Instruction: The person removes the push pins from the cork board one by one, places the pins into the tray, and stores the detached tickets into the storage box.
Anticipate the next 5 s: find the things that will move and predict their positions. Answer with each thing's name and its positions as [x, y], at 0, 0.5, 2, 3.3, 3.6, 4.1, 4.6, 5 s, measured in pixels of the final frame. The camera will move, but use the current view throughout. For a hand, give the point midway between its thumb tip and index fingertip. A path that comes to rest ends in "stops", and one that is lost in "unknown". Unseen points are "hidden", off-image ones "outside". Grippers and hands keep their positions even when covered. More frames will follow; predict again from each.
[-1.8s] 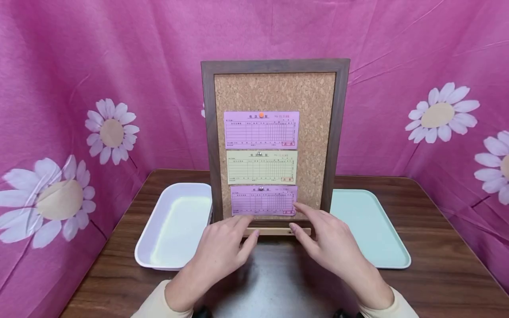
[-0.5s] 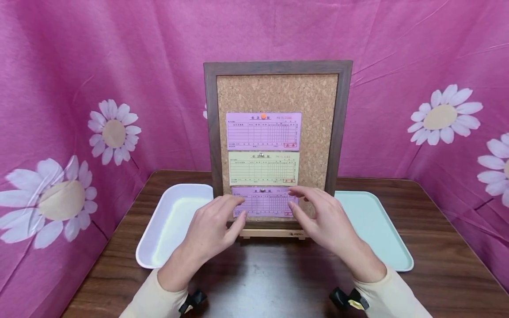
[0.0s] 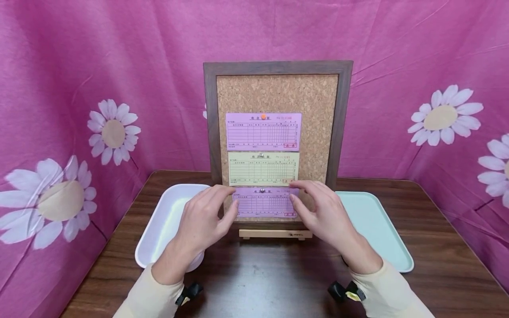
left hand: [239, 198] [231, 188] [221, 166] [227, 147] [230, 143] [232, 137] [234, 133] [235, 130]
right hand: [298, 192] [297, 186] [292, 172] [292, 159] [291, 156] [288, 147] [283, 134] [275, 123]

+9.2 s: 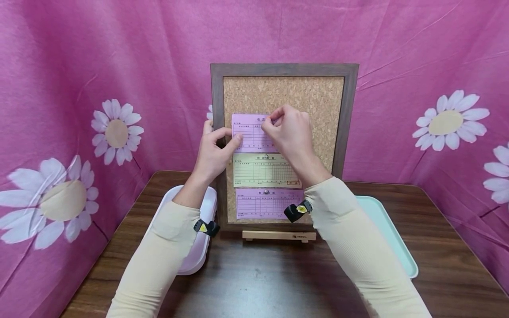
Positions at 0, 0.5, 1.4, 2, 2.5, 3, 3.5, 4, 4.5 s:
pink paper ticket: [266, 135] [266, 135] [268, 134] [268, 133] [265, 133] [260, 133] [249, 129] [240, 129] [232, 128]
orange push pin: [265, 121] [265, 122] [274, 127] [280, 131] [285, 134] [294, 133] [297, 134] [303, 135] [308, 138]
left hand: [245, 137] [245, 137] [245, 136] [243, 137] [239, 137] [235, 137] [225, 133] [215, 132] [206, 131]
right hand: [276, 118] [276, 119] [284, 123] [290, 127] [295, 131] [303, 131] [307, 133] [313, 133] [319, 135]

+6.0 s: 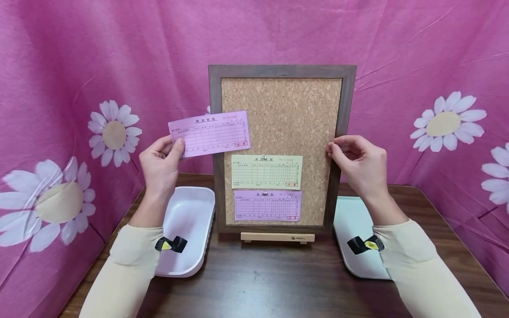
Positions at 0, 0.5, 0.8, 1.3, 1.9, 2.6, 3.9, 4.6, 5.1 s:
pink paper ticket: [210, 133] [207, 138] [203, 140] [196, 144] [185, 149] [178, 161] [163, 187] [168, 196] [169, 201]
orange push pin: [329, 146] [338, 149] [343, 153] [354, 158] [361, 170] [365, 182] [366, 198] [363, 200] [361, 200]
left hand: [184, 136] [179, 139] [176, 141] [169, 144] [159, 150] [150, 161] [142, 184] [147, 186] [151, 187]
right hand: [340, 144] [348, 149] [354, 152] [364, 159] [372, 172] [376, 184] [378, 199] [374, 201] [373, 202]

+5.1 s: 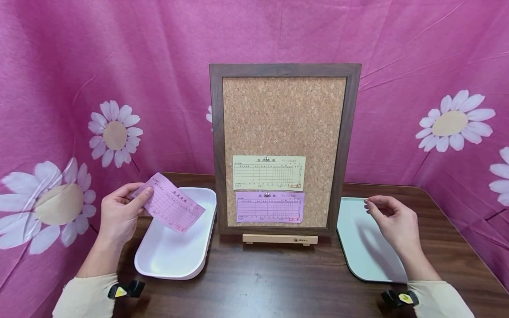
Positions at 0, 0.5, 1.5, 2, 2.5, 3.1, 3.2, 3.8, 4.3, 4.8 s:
pink paper ticket: [170, 202] [171, 215] [177, 226] [182, 229] [186, 236] stops
orange push pin: [365, 201] [365, 203] [360, 213] [357, 217] [356, 220] [360, 220] stops
left hand: [152, 188] [163, 192] [178, 203] [185, 207] [187, 208] [189, 208] [188, 208] [187, 208] [183, 206] [179, 198]
right hand: [377, 204] [378, 206] [371, 215] [369, 220] [366, 224] [370, 224] [370, 223] [370, 224] [371, 223] [377, 208]

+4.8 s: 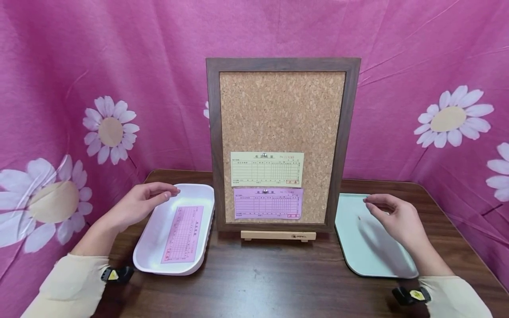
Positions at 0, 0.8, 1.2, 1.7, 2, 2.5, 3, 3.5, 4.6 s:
left hand: [177, 195] [189, 181] [197, 179] [207, 175] [210, 174] [214, 175] [218, 174] [228, 174] [236, 167]
right hand: [375, 204] [368, 190] [360, 184] [350, 179] [340, 179] [332, 178] [325, 178] [319, 177] [311, 169]

